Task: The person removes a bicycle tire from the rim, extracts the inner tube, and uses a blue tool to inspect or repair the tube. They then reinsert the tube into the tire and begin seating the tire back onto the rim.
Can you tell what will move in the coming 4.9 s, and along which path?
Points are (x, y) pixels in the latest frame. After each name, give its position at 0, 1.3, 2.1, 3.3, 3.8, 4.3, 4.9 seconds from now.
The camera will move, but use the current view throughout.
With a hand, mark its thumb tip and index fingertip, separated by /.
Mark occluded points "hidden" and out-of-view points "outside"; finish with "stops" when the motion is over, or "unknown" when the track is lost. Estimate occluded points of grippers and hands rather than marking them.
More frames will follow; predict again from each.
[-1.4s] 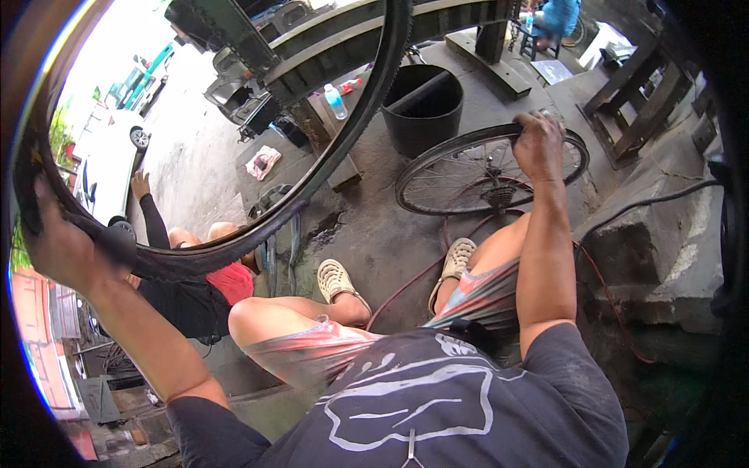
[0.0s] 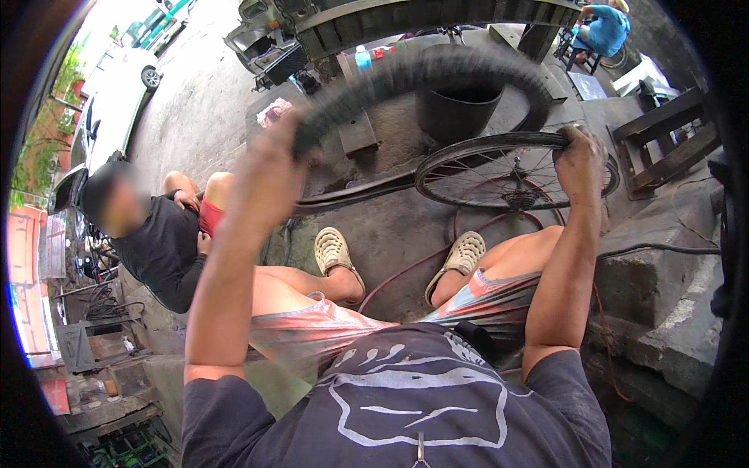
black knobby bicycle tire: (410, 73) (419, 74) (436, 87) (418, 115) (408, 135) (403, 130) (407, 116)
spoked bicycle wheel rim: (515, 173) (418, 189) (425, 188) (433, 188) (434, 189) (430, 182) (392, 194)
left hand: (305, 155)/(289, 113) (353, 131)/(329, 98) (371, 143)/(350, 101) (369, 189)/(357, 144) (371, 190)/(363, 132) (332, 216)/(320, 174) (337, 174)/(329, 142)
right hand: (565, 146)/(561, 133) (459, 144)/(452, 125) (462, 143)/(461, 125) (472, 118)/(475, 75) (456, 133)/(440, 93) (486, 121)/(496, 67) (455, 139)/(481, 111)

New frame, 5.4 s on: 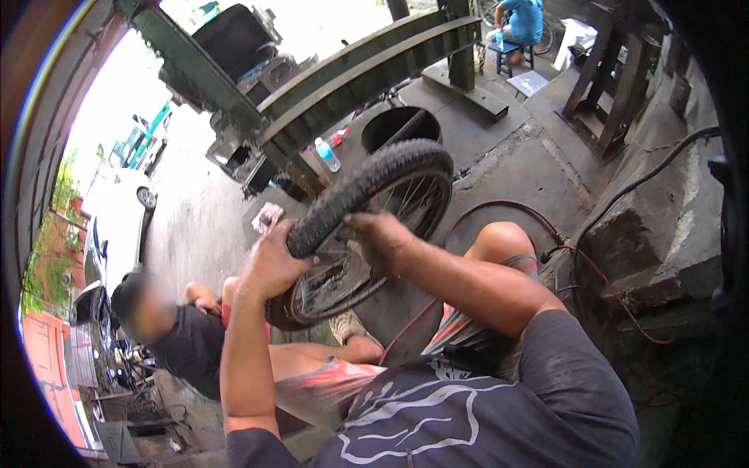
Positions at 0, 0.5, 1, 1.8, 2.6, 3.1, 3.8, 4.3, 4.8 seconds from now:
black knobby bicycle tire: (363, 185) (327, 170) (328, 192) (355, 195) (349, 163) (344, 160) (331, 207) (321, 202) (337, 205)
spoked bicycle wheel rim: (369, 240) (396, 243) (401, 262) (376, 247) (366, 226) (352, 223) (337, 255) (326, 253) (326, 265)
left hand: (317, 260)/(302, 229) (310, 235)/(289, 223) (325, 243)/(301, 225) (343, 254)/(321, 235) (315, 245)/(292, 212) (319, 214)/(301, 191) (302, 241)/(299, 227) (279, 248)/(274, 235) (308, 224)/(311, 209)
right hand: (345, 218)/(334, 210) (426, 178)/(424, 194) (464, 214)/(465, 220) (387, 183)/(368, 192) (323, 207)/(329, 193) (302, 230)/(301, 228) (367, 188)/(357, 183) (377, 190)/(361, 166) (365, 206)/(348, 178)

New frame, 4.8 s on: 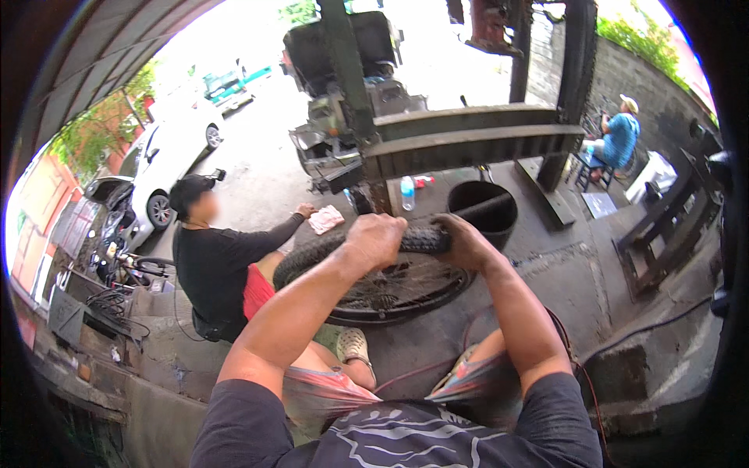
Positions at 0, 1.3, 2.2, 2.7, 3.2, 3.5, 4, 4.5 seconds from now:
black knobby bicycle tire: (415, 241) (384, 242) (377, 244) (369, 254) (399, 233) (394, 246) (377, 249) (386, 242)
spoked bicycle wheel rim: (380, 287) (378, 292) (368, 280) (371, 284) (383, 270) (402, 280) (388, 283) (387, 280)
left hand: (385, 245)/(393, 233) (351, 255)/(352, 240) (319, 260)/(321, 244) (304, 272)/(311, 236) (355, 232)/(364, 218) (344, 266)/(343, 240) (349, 267)/(357, 225) (338, 258)/(338, 232)
right hand: (436, 254)/(434, 223) (438, 259)/(435, 235) (441, 264)/(434, 247) (422, 276)/(427, 263) (427, 262)/(428, 216) (443, 265)/(448, 245) (405, 265)/(399, 233) (435, 262)/(439, 245)

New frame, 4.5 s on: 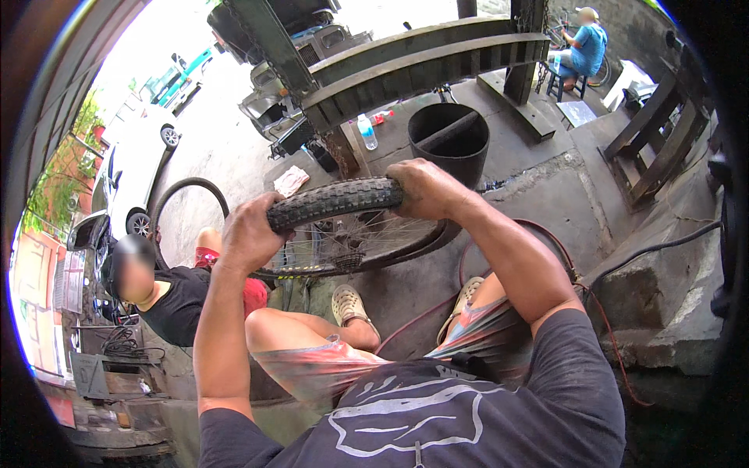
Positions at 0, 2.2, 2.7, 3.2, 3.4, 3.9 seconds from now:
black knobby bicycle tire: (336, 199) (328, 174) (385, 167) (386, 164) (411, 167) (408, 181)
spoked bicycle wheel rim: (348, 240) (338, 244) (374, 241) (376, 239) (386, 243) (390, 252)
left hand: (290, 232)/(282, 204) (250, 236)/(233, 203) (320, 208)/(313, 171) (319, 208)/(316, 173) (336, 212)/(333, 175) (353, 221)/(348, 186)
right hand: (397, 206)/(396, 186) (425, 197)/(416, 168) (449, 202)/(442, 152) (465, 166)/(460, 158) (484, 181)/(469, 174) (491, 176)/(472, 169)

